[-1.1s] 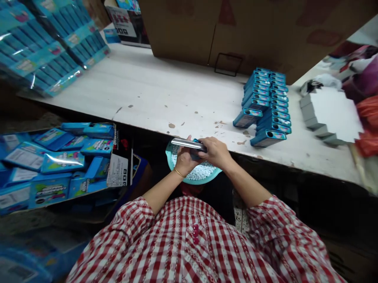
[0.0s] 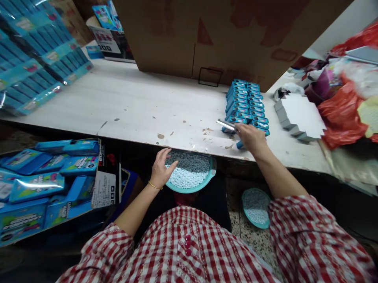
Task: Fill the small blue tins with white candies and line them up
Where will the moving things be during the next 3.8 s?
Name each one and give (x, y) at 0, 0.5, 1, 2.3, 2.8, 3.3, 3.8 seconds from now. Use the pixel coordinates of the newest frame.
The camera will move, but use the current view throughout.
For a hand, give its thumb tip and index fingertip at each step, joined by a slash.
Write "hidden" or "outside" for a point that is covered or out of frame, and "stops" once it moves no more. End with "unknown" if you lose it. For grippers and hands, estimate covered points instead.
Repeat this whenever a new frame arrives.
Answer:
narrow metal scoop: (227, 125) (234, 136) (183, 155) (191, 167) (191, 160) (187, 163) (187, 162)
small blue tin: (80, 189) (80, 189) (68, 189) (163, 201) (167, 166) (175, 167) (175, 166)
left hand: (177, 162)/(172, 150) (157, 167)/(154, 159) (84, 180)/(69, 174) (159, 208)/(163, 195) (171, 170)/(168, 162) (179, 170)/(179, 161) (178, 169)/(179, 160)
right hand: (240, 132)/(236, 125) (246, 143)/(240, 137) (191, 165)/(188, 158) (190, 171)/(190, 167) (198, 166)/(195, 160) (194, 164)/(194, 163) (193, 163)/(192, 163)

